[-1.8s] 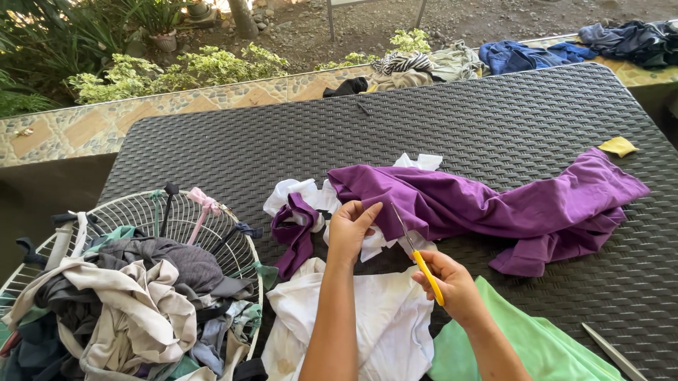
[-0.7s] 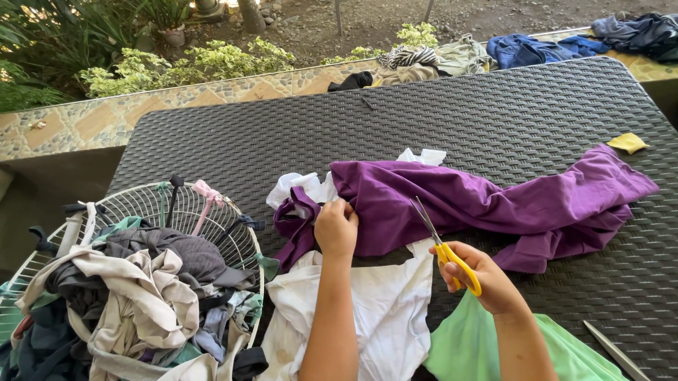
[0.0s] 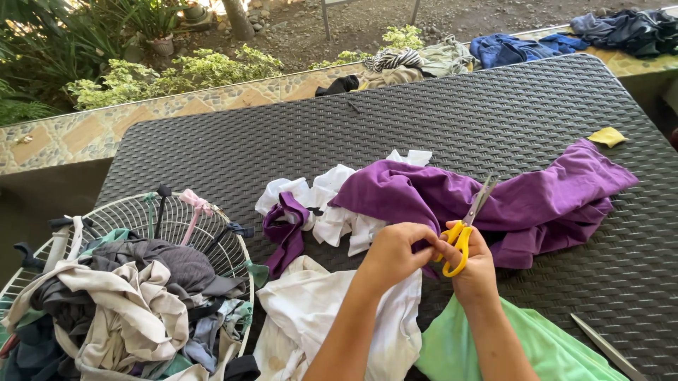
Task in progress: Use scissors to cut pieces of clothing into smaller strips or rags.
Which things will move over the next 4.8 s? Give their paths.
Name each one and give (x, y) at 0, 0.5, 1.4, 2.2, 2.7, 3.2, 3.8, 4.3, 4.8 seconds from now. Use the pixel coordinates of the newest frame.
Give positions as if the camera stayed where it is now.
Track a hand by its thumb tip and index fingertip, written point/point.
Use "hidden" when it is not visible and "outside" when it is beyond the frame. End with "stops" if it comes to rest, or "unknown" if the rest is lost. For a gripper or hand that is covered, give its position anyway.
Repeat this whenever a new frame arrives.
yellow-handled scissors: (466, 224) (465, 223) (513, 219) (456, 227) (465, 226) (444, 250) (433, 256) (420, 250) (412, 249)
left hand: (433, 250)/(433, 242) (433, 244)/(435, 228) (371, 237)/(365, 233) (376, 234)/(373, 231) (362, 209)/(397, 210) (411, 235)/(417, 233) (378, 214)/(382, 198) (396, 231)/(394, 202) (395, 231)/(392, 203)
right hand: (442, 244)/(449, 225) (439, 242)/(452, 222) (487, 240)/(493, 217) (439, 249)/(449, 227) (451, 247)/(468, 220) (451, 275)/(442, 245) (442, 279)/(437, 258) (424, 273)/(420, 253) (415, 273)/(413, 250)

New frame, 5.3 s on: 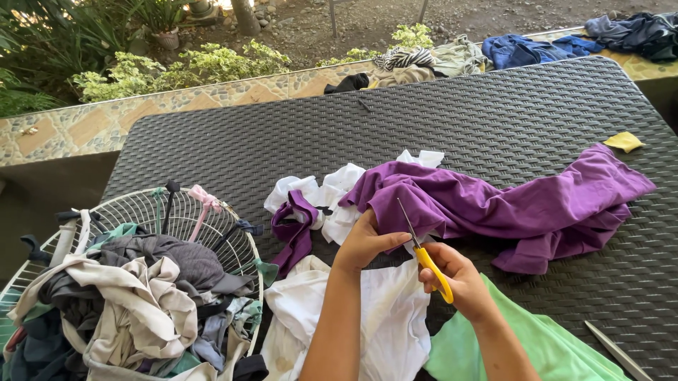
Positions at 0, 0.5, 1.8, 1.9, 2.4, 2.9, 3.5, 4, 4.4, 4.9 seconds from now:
left hand: (405, 238)/(401, 205) (409, 243)/(403, 204) (396, 220)/(392, 193) (401, 225)/(396, 194) (407, 228)/(401, 195) (384, 212)/(398, 206) (406, 238)/(403, 202) (407, 236)/(402, 198) (411, 241)/(406, 202) (400, 234)/(397, 204)

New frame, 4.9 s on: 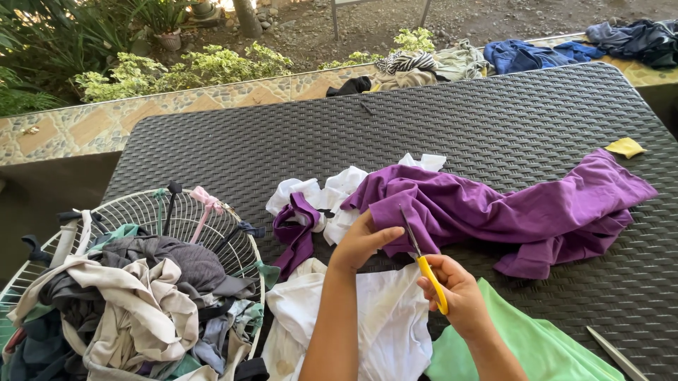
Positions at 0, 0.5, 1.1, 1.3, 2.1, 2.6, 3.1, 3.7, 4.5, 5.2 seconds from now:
left hand: (401, 234)/(398, 204) (406, 237)/(404, 201) (411, 246)/(411, 206) (412, 245)/(410, 200) (406, 236)/(403, 202) (408, 245)/(407, 213) (394, 227)/(392, 199) (399, 241)/(398, 206) (401, 247)/(402, 212) (391, 236)/(391, 207)

